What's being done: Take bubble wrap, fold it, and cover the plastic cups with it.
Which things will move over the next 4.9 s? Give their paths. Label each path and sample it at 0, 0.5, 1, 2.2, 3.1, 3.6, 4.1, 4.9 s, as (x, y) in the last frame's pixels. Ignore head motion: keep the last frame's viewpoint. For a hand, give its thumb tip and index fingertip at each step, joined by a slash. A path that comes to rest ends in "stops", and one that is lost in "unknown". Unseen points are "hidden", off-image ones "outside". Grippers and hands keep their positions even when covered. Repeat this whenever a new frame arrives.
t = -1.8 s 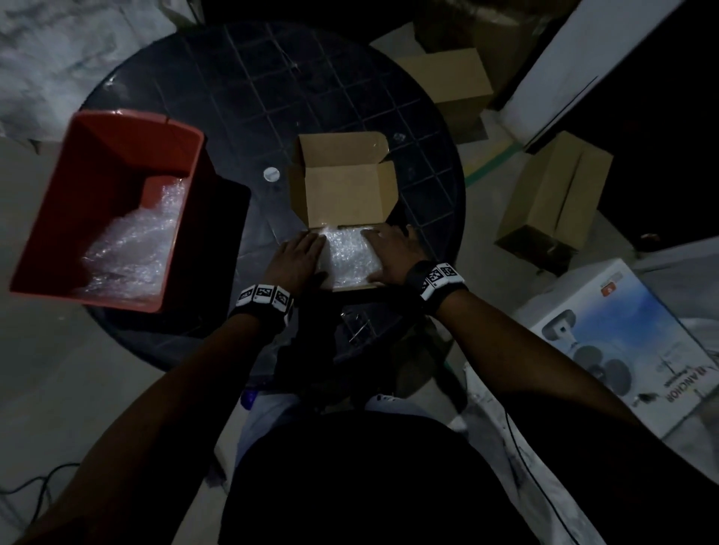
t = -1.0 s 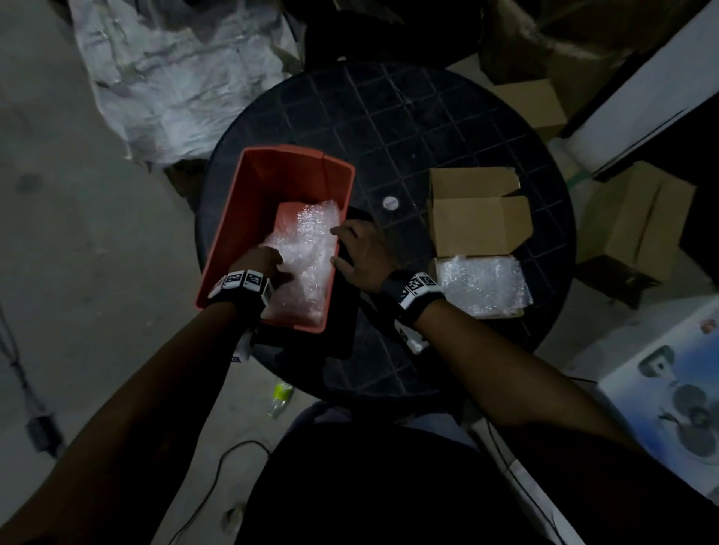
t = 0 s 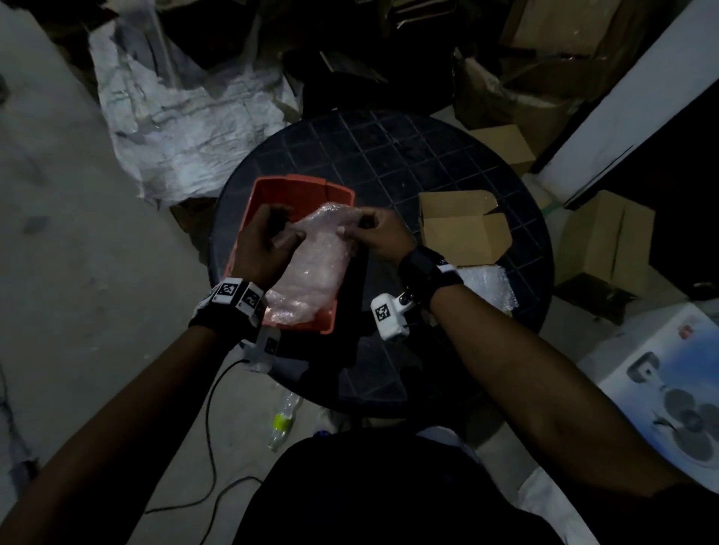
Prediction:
clear bubble wrap sheet: (312, 263) (386, 238) (450, 260) (483, 288) (475, 292) (467, 293) (463, 295) (470, 293)
left hand: (304, 233)/(292, 216) (350, 224)/(352, 219) (403, 217)/(382, 189) (444, 274)/(428, 261) (452, 319)/(445, 273) (451, 302)/(440, 272) (448, 315)/(435, 281) (448, 316)/(453, 290)
right hand: (341, 235)/(344, 220) (434, 197)/(435, 213) (489, 227)/(509, 212) (525, 269)/(527, 262) (509, 297)/(514, 260) (489, 311)/(494, 268) (498, 307)/(497, 272) (509, 310)/(496, 264)

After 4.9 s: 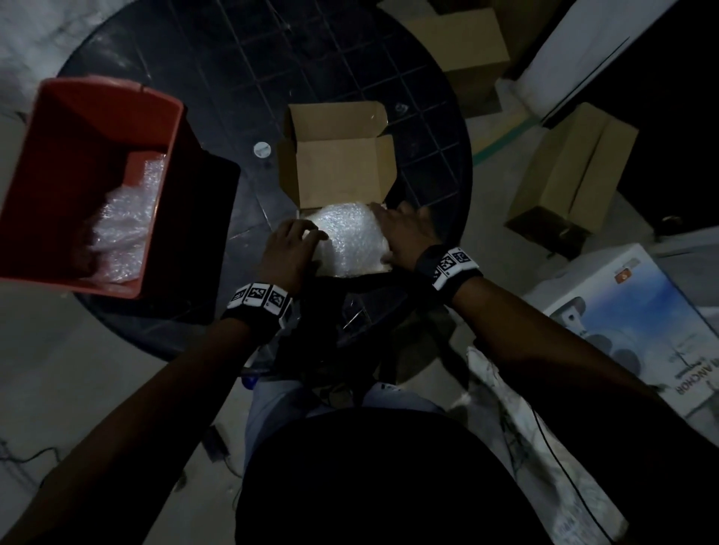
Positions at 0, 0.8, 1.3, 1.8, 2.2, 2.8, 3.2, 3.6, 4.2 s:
clear bubble wrap sheet: (351, 239) (352, 237) (348, 240) (351, 239) (343, 240) (343, 240) (343, 240) (346, 239) (360, 223)
left hand: (312, 269)/(319, 238) (321, 262)/(321, 214) (343, 268)/(336, 225) (332, 225)/(323, 198) (264, 152)/(274, 167) (306, 262)/(298, 251) (306, 269)/(299, 247) (327, 261)/(318, 254) (304, 265)/(301, 271)
right hand: (389, 261)/(377, 203) (367, 257)/(369, 194) (364, 265)/(356, 212) (363, 210)/(374, 178) (395, 132)/(377, 151) (397, 121)/(374, 147) (388, 205)/(386, 201) (378, 232)/(387, 189) (328, 265)/(310, 244)

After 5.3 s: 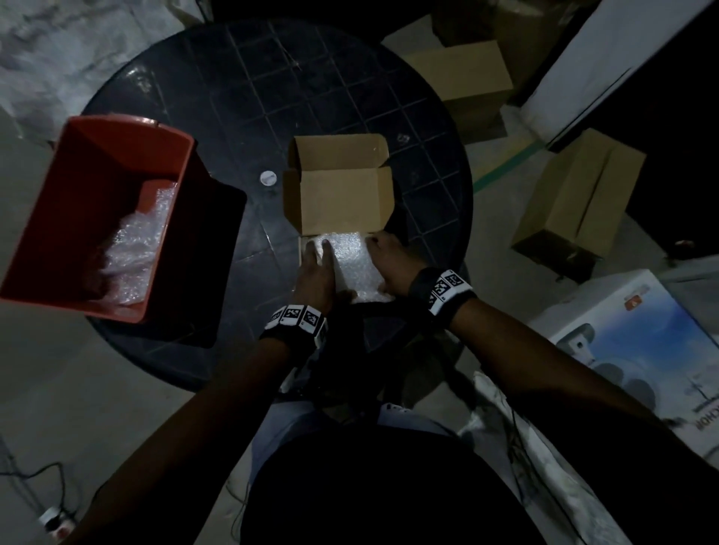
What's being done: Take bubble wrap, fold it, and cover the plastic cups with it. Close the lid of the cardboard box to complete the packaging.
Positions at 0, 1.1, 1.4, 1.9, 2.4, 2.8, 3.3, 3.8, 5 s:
small brown cardboard box with hinged lid: (340, 220) (340, 220) (340, 220) (340, 220) (340, 220) (340, 220) (340, 220) (341, 223) (342, 268)
left hand: (352, 294)/(323, 240) (340, 285)/(320, 238) (344, 285)/(329, 235) (335, 287)/(332, 259) (358, 258)/(338, 240) (338, 283)/(319, 246) (324, 294)/(314, 243) (302, 284)/(308, 278) (273, 264)/(296, 282)
right hand: (385, 290)/(374, 243) (377, 286)/(372, 241) (364, 292)/(354, 245) (351, 286)/(350, 239) (359, 264)/(363, 235) (361, 301)/(371, 234) (365, 295)/(365, 237) (399, 164)/(389, 182) (372, 242)/(369, 234)

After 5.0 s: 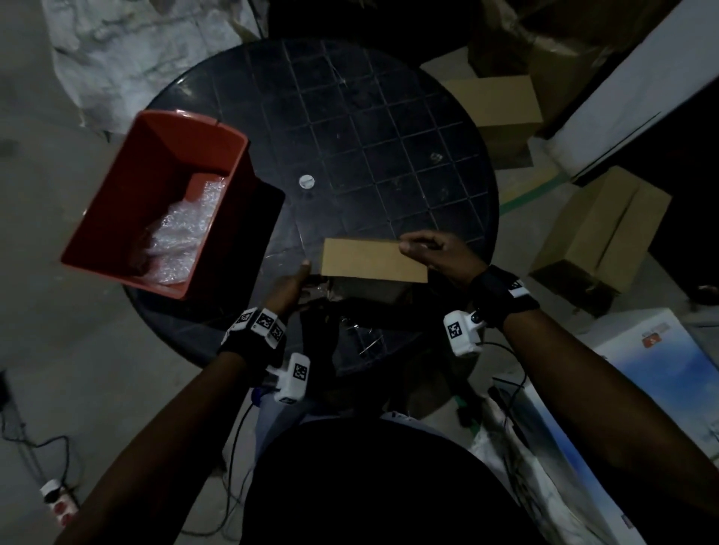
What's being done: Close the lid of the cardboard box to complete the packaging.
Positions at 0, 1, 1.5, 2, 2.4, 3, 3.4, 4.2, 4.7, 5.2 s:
small brown cardboard box with hinged lid: (372, 270) (377, 260) (372, 287) (373, 286) (363, 279) (371, 252) (385, 253) (367, 241) (361, 244) (365, 247)
left hand: (308, 259)/(326, 279) (335, 206)/(340, 233) (346, 294)/(336, 267) (346, 301)/(336, 266) (334, 281)/(321, 266) (345, 267)/(337, 223) (384, 268)/(384, 232) (340, 264)/(324, 211) (337, 269)/(324, 210) (336, 264)/(326, 223)
right hand: (404, 247)/(401, 240) (420, 272)/(412, 233) (410, 342)/(405, 265) (390, 325)/(409, 268) (392, 288)/(392, 268) (415, 211)/(412, 237) (413, 216)/(414, 233) (398, 237)/(403, 220) (403, 205)/(409, 218) (419, 238)/(408, 215)

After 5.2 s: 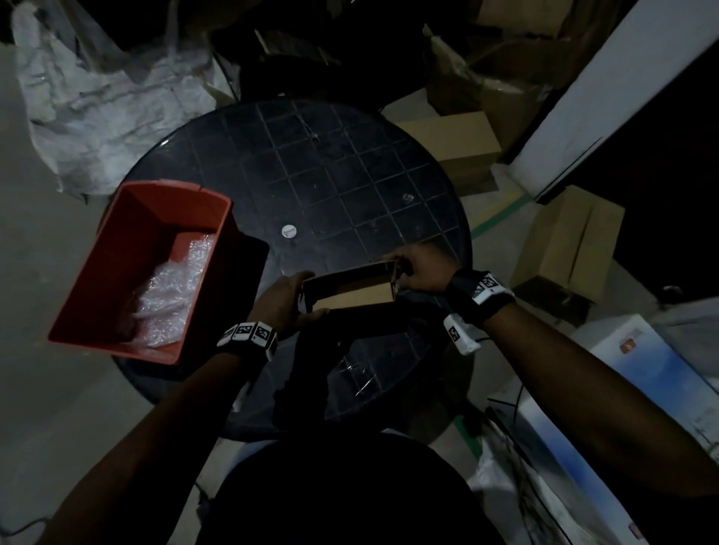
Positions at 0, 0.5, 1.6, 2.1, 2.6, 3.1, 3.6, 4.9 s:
small brown cardboard box with hinged lid: (351, 293) (351, 295) (347, 297) (331, 297) (336, 300) (341, 292) stops
left hand: (325, 312)/(311, 274) (324, 311)/(313, 275) (317, 325)/(302, 280) (314, 310)/(291, 281) (320, 297)/(303, 286) (320, 302)/(305, 279) (321, 302)/(307, 275) (315, 302)/(299, 268)
right hand: (400, 281)/(388, 259) (394, 313)/(391, 263) (390, 312)/(393, 290) (317, 297)/(308, 267) (308, 278)/(300, 272) (319, 260)/(308, 259) (318, 255)/(305, 257) (306, 274)/(304, 266)

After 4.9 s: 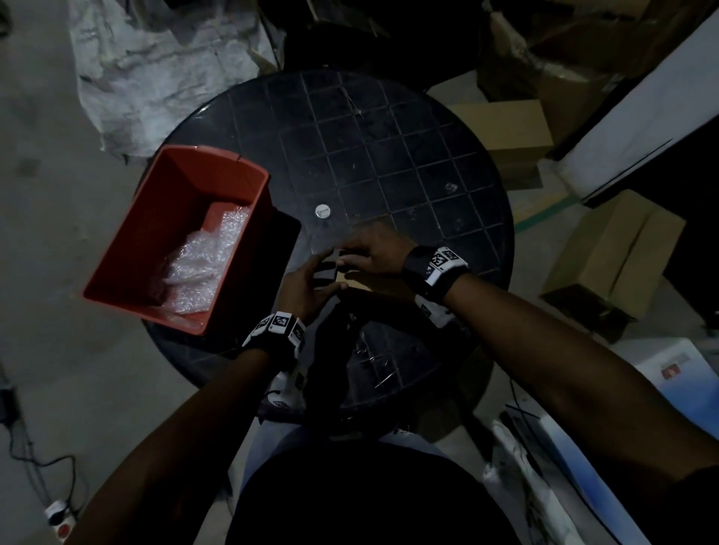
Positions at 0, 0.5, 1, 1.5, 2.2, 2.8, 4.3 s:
small brown cardboard box with hinged lid: (374, 282) (387, 280) stops
left hand: (346, 288)/(333, 251) (344, 274)/(347, 244) (338, 266)/(341, 236) (338, 266)/(343, 247) (352, 233)/(345, 241) (355, 229)/(351, 239) (341, 285)/(336, 251)
right hand: (340, 258)/(338, 249) (451, 288)/(446, 264) (439, 250)/(432, 250) (436, 266)/(433, 251) (425, 293)/(426, 259) (415, 310)/(422, 260) (417, 304)/(424, 258)

